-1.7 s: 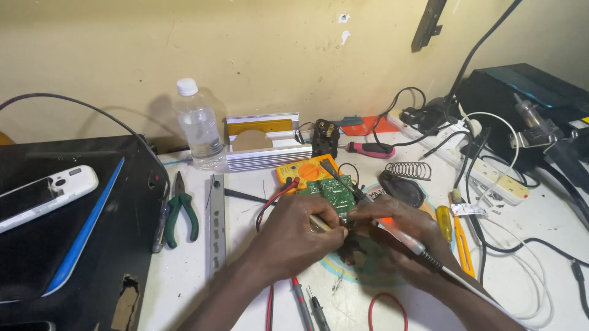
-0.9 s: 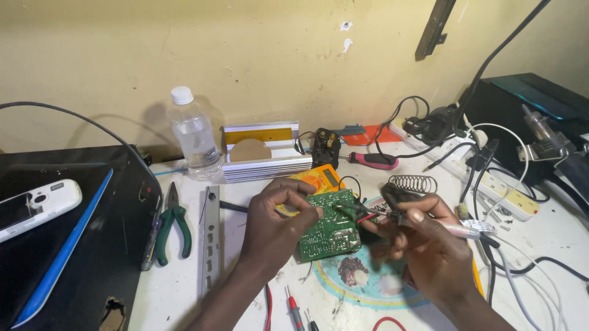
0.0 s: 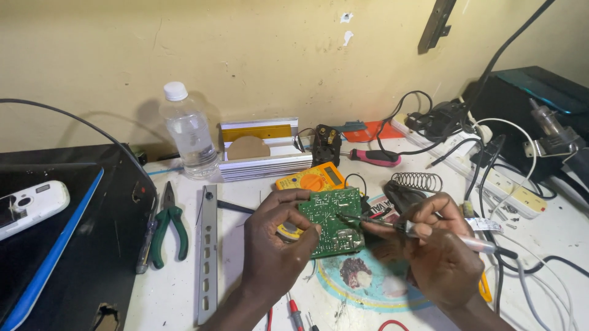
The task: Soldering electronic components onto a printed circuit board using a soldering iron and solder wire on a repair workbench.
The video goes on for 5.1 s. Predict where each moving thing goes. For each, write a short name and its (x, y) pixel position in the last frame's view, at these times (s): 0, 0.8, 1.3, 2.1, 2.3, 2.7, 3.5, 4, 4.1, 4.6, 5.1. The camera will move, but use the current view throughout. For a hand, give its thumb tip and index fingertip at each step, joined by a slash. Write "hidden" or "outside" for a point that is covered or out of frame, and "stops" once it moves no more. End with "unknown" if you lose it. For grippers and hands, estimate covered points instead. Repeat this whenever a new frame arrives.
soldering iron with translucent handle: (421, 231) (419, 230) (421, 230) (474, 215) (452, 221) (427, 227) (417, 230) stops
small yellow solder wire spool: (290, 231) (301, 234) (301, 236) (306, 237) (305, 237) (304, 238) (297, 234) stops
left hand: (315, 228)/(309, 237) (325, 230)/(320, 240) (325, 230)/(322, 240) (332, 231)/(329, 240) (331, 231)/(328, 241) (328, 233)/(322, 242) (318, 230)/(319, 237) stops
right hand: (422, 227)/(423, 226) (421, 225)/(424, 224) (421, 227)/(424, 223) (470, 209)/(474, 211) (437, 215)/(447, 217) (425, 222)/(428, 223) (410, 226)/(417, 227) (406, 233)/(416, 229) (406, 233)/(416, 230) (412, 229)/(420, 228) (409, 229)/(417, 229)

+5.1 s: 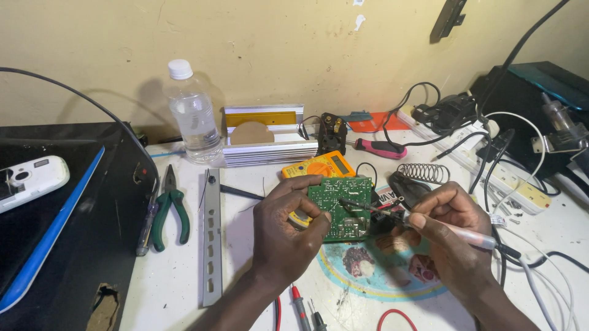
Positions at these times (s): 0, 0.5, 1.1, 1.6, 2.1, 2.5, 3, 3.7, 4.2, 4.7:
soldering iron with translucent handle: (423, 222) (549, 183) (500, 191) (424, 221) (422, 223) (421, 224) (420, 231) (425, 231) (418, 229) (417, 228)
right hand: (415, 217)/(423, 218) (584, 178)/(567, 179) (503, 188)/(508, 193) (425, 216)/(427, 215) (415, 218)/(424, 216) (413, 221)/(423, 216) (407, 233)/(423, 225) (412, 232)/(424, 222) (402, 229)/(414, 221) (402, 228)/(414, 221)

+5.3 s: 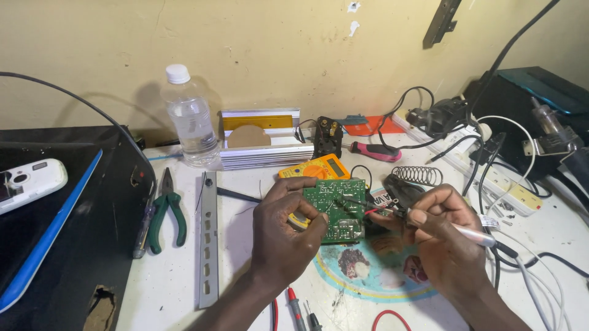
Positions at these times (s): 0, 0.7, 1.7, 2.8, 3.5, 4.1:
right hand: (417, 217)/(421, 214) (405, 215)/(412, 217) (408, 216)/(416, 219) (420, 214)/(424, 214) (410, 233)/(420, 221) (404, 229)/(414, 219)

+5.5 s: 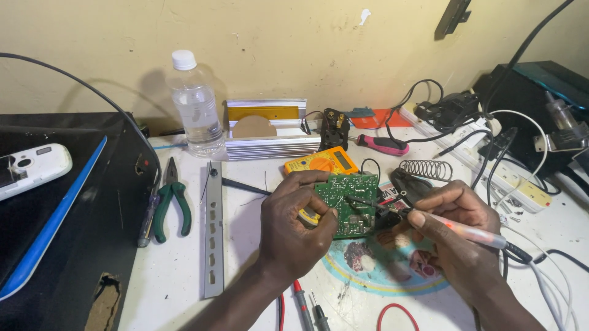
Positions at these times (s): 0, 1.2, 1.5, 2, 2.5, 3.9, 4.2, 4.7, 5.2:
soldering iron with translucent handle: (427, 219) (430, 216) (426, 215) (426, 216) (424, 215) (519, 198) (440, 215) (417, 219) (416, 222)
right hand: (412, 217)/(424, 211) (416, 211)/(425, 206) (411, 210)/(420, 207) (413, 212)/(419, 208) (412, 213)/(418, 207) (507, 192)/(527, 193) (431, 211)/(436, 204) (408, 216)/(420, 213) (404, 225)/(415, 215)

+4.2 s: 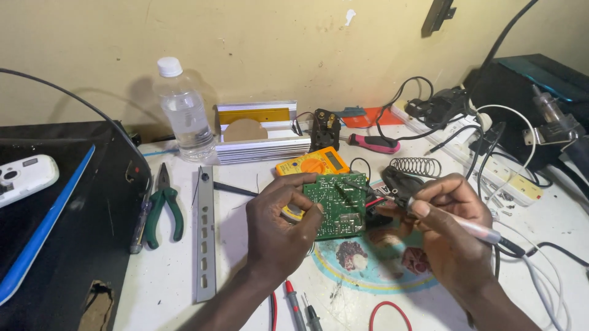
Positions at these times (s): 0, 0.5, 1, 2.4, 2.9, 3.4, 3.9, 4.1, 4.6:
soldering iron with translucent handle: (428, 212) (406, 217) (406, 220) (493, 186) (431, 215) (412, 219) (407, 223) (404, 226) (401, 230)
right hand: (419, 209)/(423, 201) (398, 215)/(409, 211) (393, 223)/(405, 213) (478, 190)/(504, 180) (420, 207)/(433, 211) (400, 206)/(410, 213) (395, 216)/(400, 215) (391, 224)/(398, 216) (387, 227)/(396, 219)

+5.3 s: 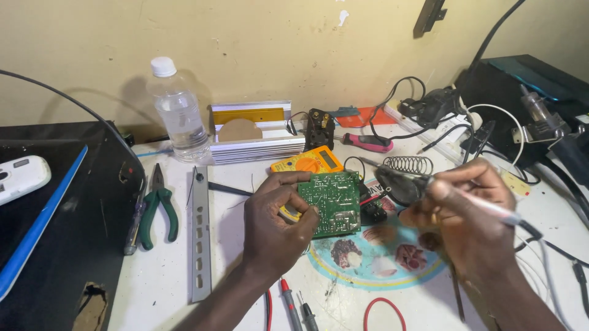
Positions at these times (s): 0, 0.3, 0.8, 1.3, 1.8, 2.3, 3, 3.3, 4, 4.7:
soldering iron with translucent handle: (446, 190) (402, 212) (407, 220) (397, 224) (394, 225) (393, 225) (392, 227) (392, 228) (497, 187) (394, 212)
small yellow solder wire spool: (289, 213) (286, 213) (289, 228) (282, 220) (282, 220) (282, 219) (281, 220) (280, 220) (278, 218) (335, 255)
left hand: (309, 212)/(307, 221) (308, 213)/(308, 220) (307, 227)/(310, 236) (305, 220)/(307, 228) (304, 220)/(307, 227) (304, 219)/(307, 227) (304, 220)/(306, 228) (304, 220)/(307, 227) (303, 216)/(304, 225) (362, 250)/(355, 253)
right hand: (435, 194)/(445, 185) (393, 208)/(400, 209) (397, 218)/(409, 215) (388, 225)/(399, 218) (383, 223)/(395, 220) (381, 223)/(396, 221) (380, 226)/(394, 223) (379, 226)/(393, 221) (492, 183)/(509, 180) (372, 237)/(370, 200)

